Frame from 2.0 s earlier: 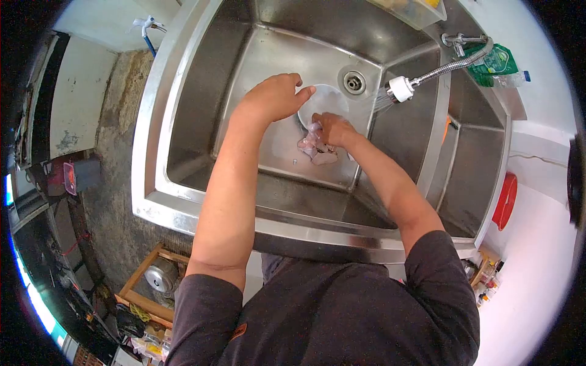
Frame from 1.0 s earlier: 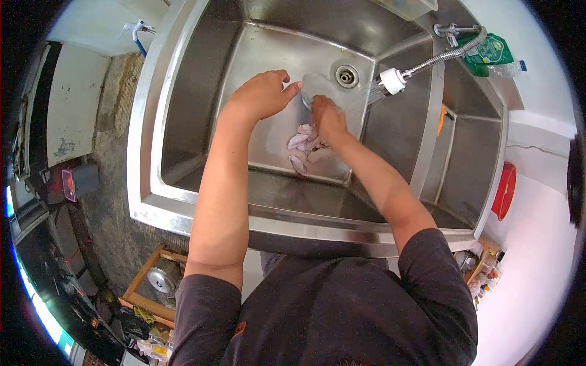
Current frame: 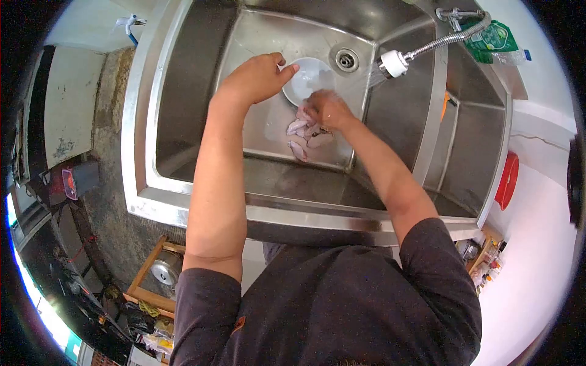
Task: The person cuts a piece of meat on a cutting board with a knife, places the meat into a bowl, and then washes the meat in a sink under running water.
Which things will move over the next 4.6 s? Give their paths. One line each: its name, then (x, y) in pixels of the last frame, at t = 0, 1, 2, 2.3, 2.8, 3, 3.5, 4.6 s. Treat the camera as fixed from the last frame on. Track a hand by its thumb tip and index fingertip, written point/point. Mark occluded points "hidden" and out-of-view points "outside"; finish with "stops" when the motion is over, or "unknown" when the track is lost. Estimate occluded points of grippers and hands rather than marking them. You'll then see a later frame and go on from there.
raw chicken wing piece: (309, 113) (341, 96) (333, 93) (323, 91) (316, 86) (312, 88) stops
raw chicken wing piece: hidden hidden hidden hidden hidden hidden (325, 121) (341, 98)
right hand: (309, 107)/(305, 99) (330, 87)/(335, 88) (321, 80)/(321, 88) (319, 79)/(314, 85) (311, 80)/(316, 83) (317, 81)/(319, 80) (319, 118)/(337, 111) (334, 86)/(333, 93)

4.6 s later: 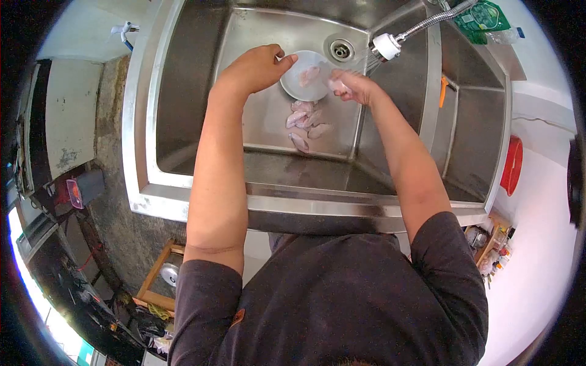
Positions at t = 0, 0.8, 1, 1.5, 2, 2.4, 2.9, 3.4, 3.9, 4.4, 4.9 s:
raw chicken wing piece: (338, 86) (319, 81) (323, 85) hidden hidden hidden hidden hidden hidden hidden hidden
raw chicken wing piece: hidden hidden hidden hidden hidden hidden hidden (294, 114) (315, 84) (318, 73) hidden
right hand: (330, 74)/(330, 81) (313, 69)/(309, 74) (314, 72)/(310, 77) (314, 69)/(319, 70) (315, 79)/(322, 70) (300, 83)/(304, 72) (315, 81)/(317, 72) (295, 123)/(290, 120) (312, 82)/(309, 76) (314, 70)/(317, 62) (297, 132)/(287, 119)

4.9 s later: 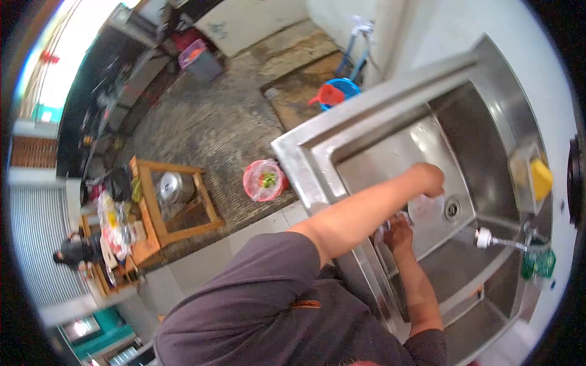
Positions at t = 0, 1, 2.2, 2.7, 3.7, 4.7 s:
raw chicken wing piece: (394, 224) (437, 220) hidden hidden hidden hidden
raw chicken wing piece: hidden hidden (401, 220) (399, 221) (436, 217) hidden
right hand: (389, 229)/(392, 216) (444, 204)/(436, 211) (400, 227)/(404, 213) (397, 226)/(400, 218) (440, 209)/(438, 214) (395, 244)/(397, 239)

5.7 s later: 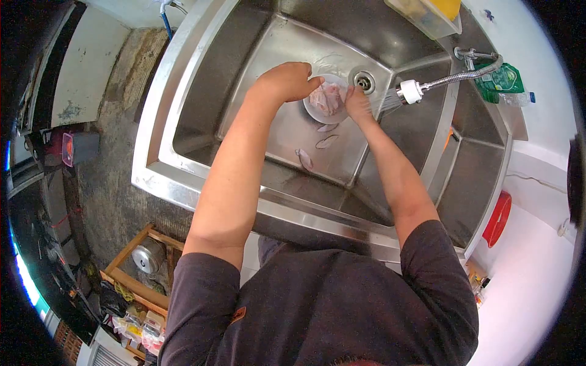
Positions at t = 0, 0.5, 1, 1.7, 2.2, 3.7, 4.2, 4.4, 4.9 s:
raw chicken wing piece: (305, 159) (305, 159) (305, 154) (352, 108) (342, 95) hidden hidden hidden hidden
left hand: (322, 79)/(304, 77) (319, 81)/(304, 74) (317, 81)/(303, 78) (319, 84)/(301, 82) (319, 83)/(302, 82) (317, 80)/(301, 80) (319, 69)/(306, 68) (331, 48)/(317, 47) (151, 242)/(155, 231)
right hand: (346, 87)/(351, 87) (322, 117)/(327, 103) (308, 159)/(306, 150) (342, 93)/(338, 96) (339, 89)/(342, 85) (332, 100)/(336, 85) (355, 88)/(349, 93) (338, 115)/(349, 107) (343, 110)/(347, 101)

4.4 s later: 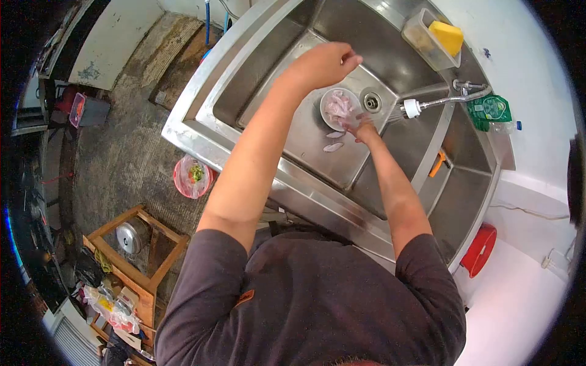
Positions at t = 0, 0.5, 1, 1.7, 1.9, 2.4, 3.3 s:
left hand: (360, 61)/(349, 60) (179, 177)/(185, 171) (213, 253)/(215, 253) (228, 258)/(230, 259) (223, 254)/(225, 256) (228, 272)/(231, 274) (140, 271)/(144, 269)
right hand: (348, 124)/(357, 119) (351, 121)/(356, 115) (343, 111)/(350, 98) (341, 107)/(347, 95) (337, 116)/(341, 100) (334, 111)/(338, 101) (214, 57)/(230, 56)

